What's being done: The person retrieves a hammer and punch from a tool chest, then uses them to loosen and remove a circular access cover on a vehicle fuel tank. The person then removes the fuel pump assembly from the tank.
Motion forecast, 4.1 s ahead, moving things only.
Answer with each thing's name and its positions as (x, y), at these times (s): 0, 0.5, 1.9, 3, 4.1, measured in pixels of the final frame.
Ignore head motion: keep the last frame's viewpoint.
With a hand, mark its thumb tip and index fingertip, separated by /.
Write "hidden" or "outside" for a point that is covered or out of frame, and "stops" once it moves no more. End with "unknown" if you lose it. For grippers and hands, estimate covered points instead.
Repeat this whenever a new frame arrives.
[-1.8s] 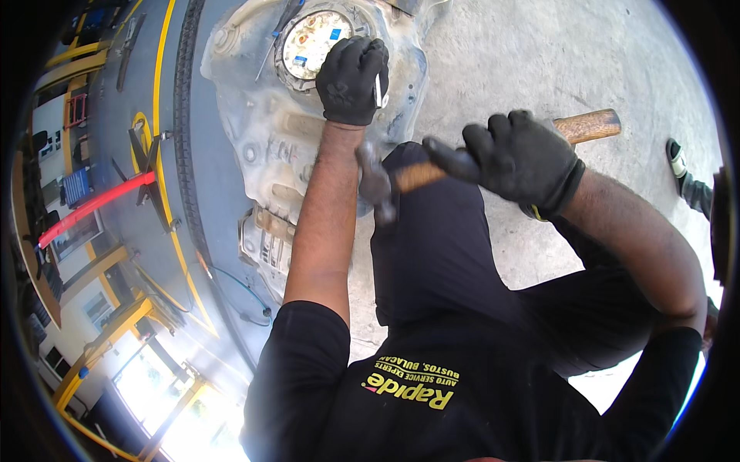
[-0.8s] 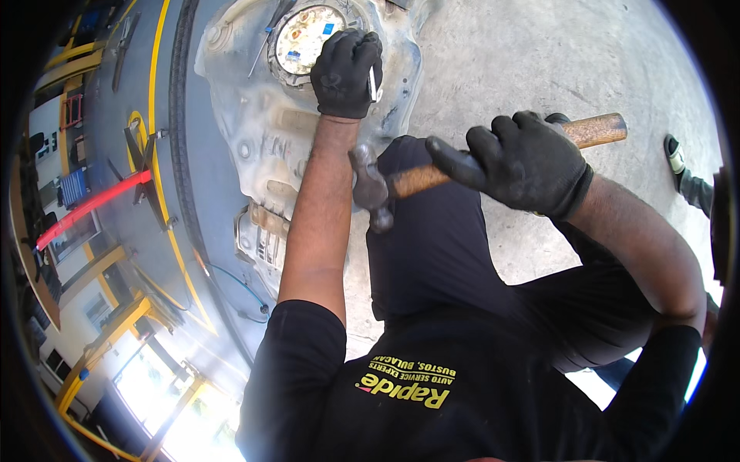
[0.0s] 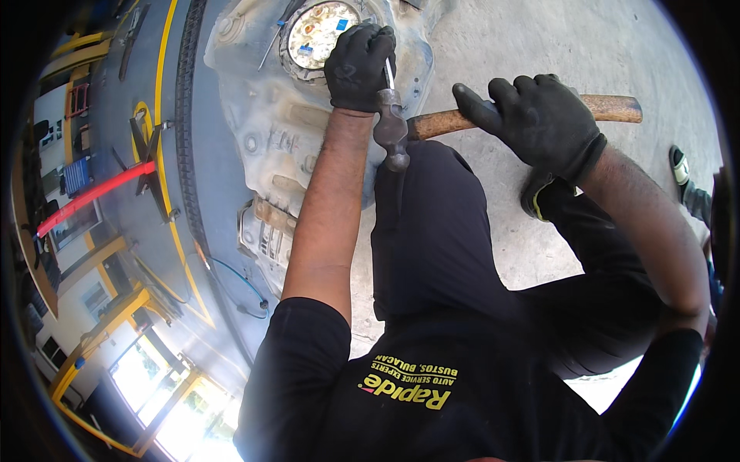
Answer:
wooden-handled ball-peen hammer: (497, 114) (499, 126) outside outside (439, 5)
steel punch: (387, 69) (389, 70) outside outside outside
left hand: (388, 43)/(391, 42) (387, 47)/(390, 32) outside/(305, 8) (326, 4)/(325, 5) (319, 5)/(320, 7)
right hand: (499, 130)/(459, 104) (503, 125)/(468, 103) outside outside outside

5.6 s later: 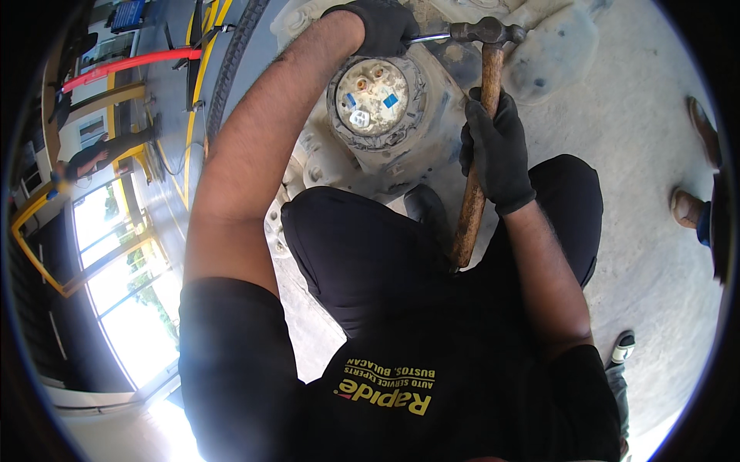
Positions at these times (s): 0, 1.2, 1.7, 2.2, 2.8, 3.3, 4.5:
wooden-handled ball-peen hammer: (484, 136) (490, 130) (501, 132) (557, 71) (548, 38) (546, 32) (556, 28)
steel punch: (419, 38) (424, 37) (421, 40) (271, 60) (289, 139) (269, 106) (343, 142)
left hand: (396, 47)/(398, 44) (413, 45)/(418, 39) (409, 46)/(414, 41) (284, 70)/(284, 65) (288, 130)/(292, 128) (270, 104)/(276, 97) (338, 134)/(335, 131)
right hand: (470, 103)/(474, 100) (476, 104)/(478, 99) (486, 107)/(487, 101) (535, 46)/(538, 38) (527, 14)/(529, 14) (521, 12)/(524, 13) (532, 7)/(539, 13)

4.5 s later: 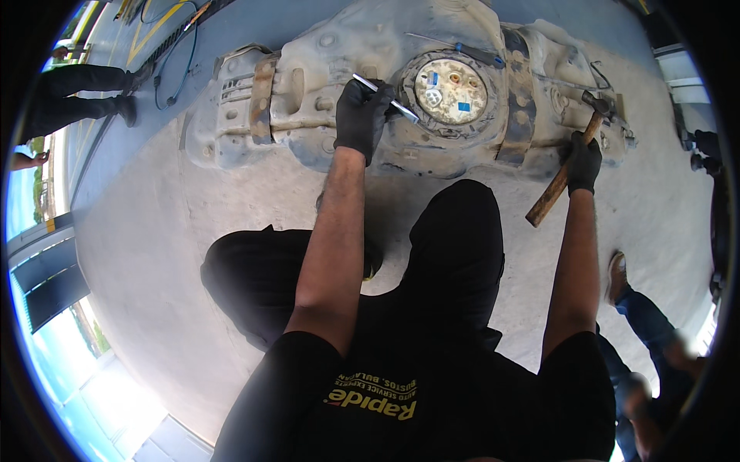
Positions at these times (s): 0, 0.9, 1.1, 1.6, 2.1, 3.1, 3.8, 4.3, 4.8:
wooden-handled ball-peen hammer: (576, 154) (365, 11) (336, 46) (337, 42) (318, 45) hidden hidden (337, 70) hidden
steel punch: (385, 98) (411, 87) (417, 88) (415, 88) (410, 87) stops
left hand: (389, 90)/(385, 85) (416, 83)/(416, 87) (419, 84)/(417, 89) (421, 84)/(419, 90) (418, 84)/(416, 89) stops
right hand: (575, 132)/(573, 138) (371, 15)/(348, 2) (349, 2)/(337, 2) (378, 6)/(355, 8) outside (365, 19)/(350, 14) (356, 23)/(336, 17) (364, 25)/(350, 18) outside

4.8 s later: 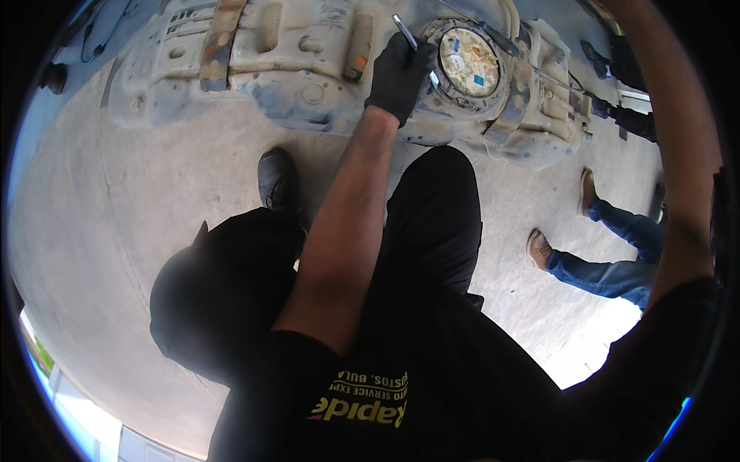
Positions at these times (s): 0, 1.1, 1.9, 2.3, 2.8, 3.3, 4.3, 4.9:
wooden-handled ball-peen hammer: hidden outside outside (560, 96) (513, 226) (447, 251) hidden hidden
steel punch: (416, 50) (415, 57) (418, 63) (403, 68) outside outside (498, 278) hidden
metal lock ring: (467, 66) (467, 66) (474, 46) (361, 21) (335, 31) stops
left hand: (430, 51)/(424, 52) (431, 55)/(424, 56) (433, 57)/(429, 60) (417, 61)/(416, 61) outside (462, 11)/(458, 3) (453, 280)/(444, 278) (453, 284)/(454, 275)
right hand: outside outside outside (544, 81)/(547, 61) (514, 214)/(518, 210) (445, 243)/(450, 241) (455, 104)/(487, 35) (469, 89)/(495, 30)

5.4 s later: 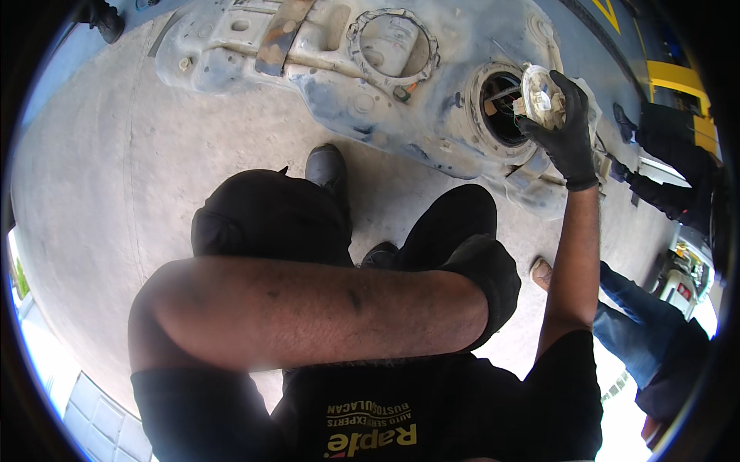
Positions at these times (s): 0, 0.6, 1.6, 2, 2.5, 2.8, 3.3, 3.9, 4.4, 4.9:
steel punch: hidden hidden hidden (484, 290) (472, 279) (469, 275) (462, 261) (465, 264) (475, 277) (483, 289)
white-topped fuel pump assembly: (539, 100) (553, 118) (558, 158) (548, 164) (540, 167) (536, 170) (532, 170) (544, 165) (555, 140) (552, 117)
left hand: (449, 315)/(459, 303) (451, 319)/(464, 307) (457, 296)/(444, 294) (452, 287)/(441, 282) (445, 280)/(427, 270) (439, 276)/(417, 266) (417, 261)/(412, 256) (427, 265)/(418, 257) (436, 276)/(429, 270) (442, 288)/(436, 284)
right hand: (523, 123)/(554, 75) (537, 141)/(567, 96) (528, 179)/(579, 145) (516, 184)/(571, 148) (508, 191)/(559, 153) (506, 192)/(555, 154) (505, 193)/(551, 155) (512, 190)/(570, 151) (526, 163)/(581, 127) (534, 130)/(566, 102)

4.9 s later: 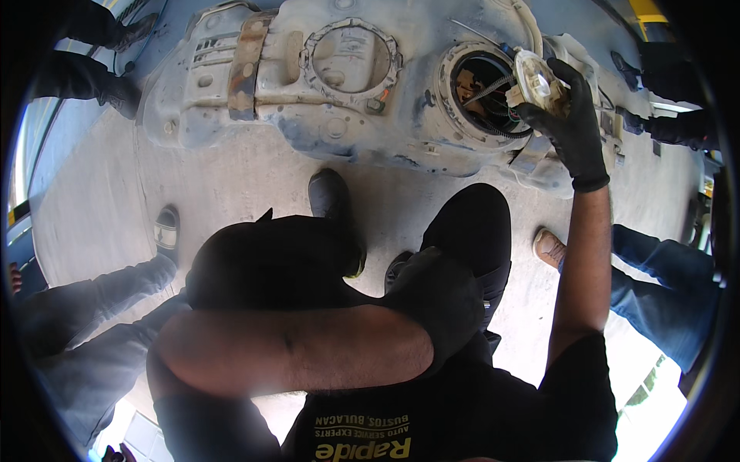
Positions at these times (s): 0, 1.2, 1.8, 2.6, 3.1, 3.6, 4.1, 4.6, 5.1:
steel punch: (483, 305) (442, 216) (266, 58) (286, 54) stops
metal lock ring: (350, 60) (350, 60) (350, 60) (350, 60) (347, 57) (194, 177) (200, 193) (204, 188) (208, 179)
white-topped fuel pump assembly: (538, 88) (494, 65) (500, 97) stops
left hand: (440, 308)/(433, 305) (411, 230)/(404, 218) (278, 54)/(272, 61) (260, 28)/(254, 23) (320, 43)/(307, 36) (165, 189)/(164, 178) (184, 203)/(183, 194) (190, 196)/(189, 183) (175, 192)/(175, 178)
right hand: (519, 110)/(550, 66) (483, 87)/(515, 33) (488, 260)/(501, 255) (494, 251)/(502, 245) (396, 209)/(396, 196) (386, 92)/(388, 76) (385, 93)/(387, 81) (381, 88)/(386, 86) (367, 101)/(367, 102)

